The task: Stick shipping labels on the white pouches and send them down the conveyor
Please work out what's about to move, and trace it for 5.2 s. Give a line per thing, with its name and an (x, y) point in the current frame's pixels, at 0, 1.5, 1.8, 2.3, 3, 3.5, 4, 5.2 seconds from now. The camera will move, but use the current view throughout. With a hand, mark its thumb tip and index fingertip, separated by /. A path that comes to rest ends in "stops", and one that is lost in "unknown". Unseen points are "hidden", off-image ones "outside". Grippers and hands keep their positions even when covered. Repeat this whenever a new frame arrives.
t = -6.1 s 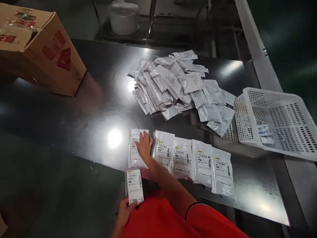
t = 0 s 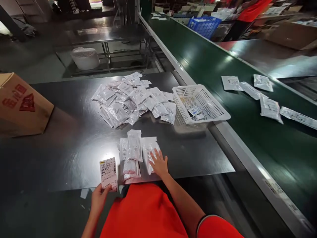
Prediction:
stack of shipping labels: (108, 175) (110, 186) (128, 181) (130, 173) (125, 171) (137, 170) (135, 169) (178, 170)
white pouch: (151, 154) (167, 150) (167, 150) (167, 150) (167, 150) (167, 150) (172, 154) (174, 149)
white pouch: (134, 145) (134, 145) (134, 145) (134, 145) (150, 157) stops
white pouch: hidden (130, 158) (138, 155) (139, 154) (132, 155) stops
left hand: (110, 186)/(110, 184) (112, 196)/(112, 196) (124, 191)/(127, 188) (129, 182)/(131, 178) (124, 178)/(126, 177) (133, 177)/(134, 177) (135, 176)/(136, 174) (180, 171)/(179, 174)
right hand: (151, 161)/(150, 153) (122, 166)/(123, 153) (138, 164)/(135, 154) (134, 162)/(134, 153) (143, 158)/(146, 147) (143, 148)/(144, 140) (167, 150)/(167, 144) (173, 153)/(172, 155)

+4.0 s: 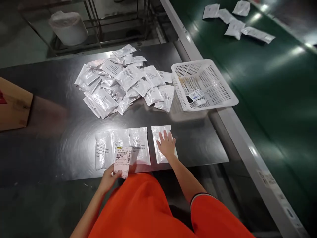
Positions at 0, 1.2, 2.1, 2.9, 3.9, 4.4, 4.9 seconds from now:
stack of shipping labels: (122, 162) (167, 163) (142, 172) hidden (116, 183) (119, 170) (113, 177)
left hand: (121, 170)/(124, 166) (168, 165)/(167, 167) (144, 182)/(145, 178) unknown
right hand: (159, 140)/(161, 132) (163, 145)/(163, 147) (153, 141)/(150, 140) (137, 134)/(138, 137) (114, 166)/(115, 161) (118, 143)/(118, 145) (114, 150)/(116, 140)

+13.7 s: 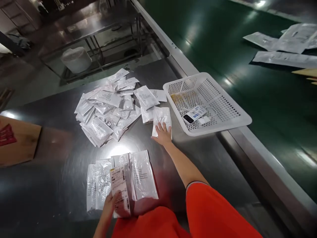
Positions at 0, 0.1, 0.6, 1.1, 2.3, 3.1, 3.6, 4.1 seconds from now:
stack of shipping labels: (120, 190) (121, 192) (121, 193) (135, 193) outside outside (177, 230) (163, 220)
white pouch: (162, 122) (164, 138) (161, 181) stops
white pouch: (147, 114) (147, 114) (149, 113) (173, 140) (182, 204) (178, 178) (191, 175) (194, 178)
left hand: (120, 190)/(121, 191) (122, 192)/(123, 193) (122, 199)/(122, 204) (137, 197)/(141, 195) unknown
right hand: (153, 137)/(156, 127) (155, 155)/(157, 144) (147, 134)/(146, 125) (172, 160)/(172, 149) (166, 230)/(166, 218) (177, 166)/(176, 163) (181, 176)/(175, 166) (162, 208)/(162, 205)

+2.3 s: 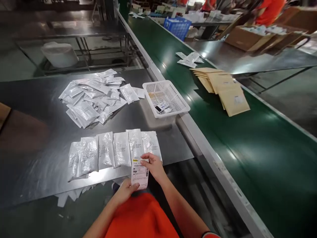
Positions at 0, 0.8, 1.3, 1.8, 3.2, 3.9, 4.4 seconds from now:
stack of shipping labels: (140, 174) (161, 180) (147, 169) (138, 165) (126, 172) (121, 176) (115, 186)
white pouch: (151, 145) (151, 147) (159, 143) stops
right hand: (140, 161)/(141, 158) (151, 138)/(150, 137) (153, 144)/(149, 139) (139, 157)/(138, 158) (122, 155)/(121, 154) (121, 139)/(121, 141) (117, 151)/(117, 143)

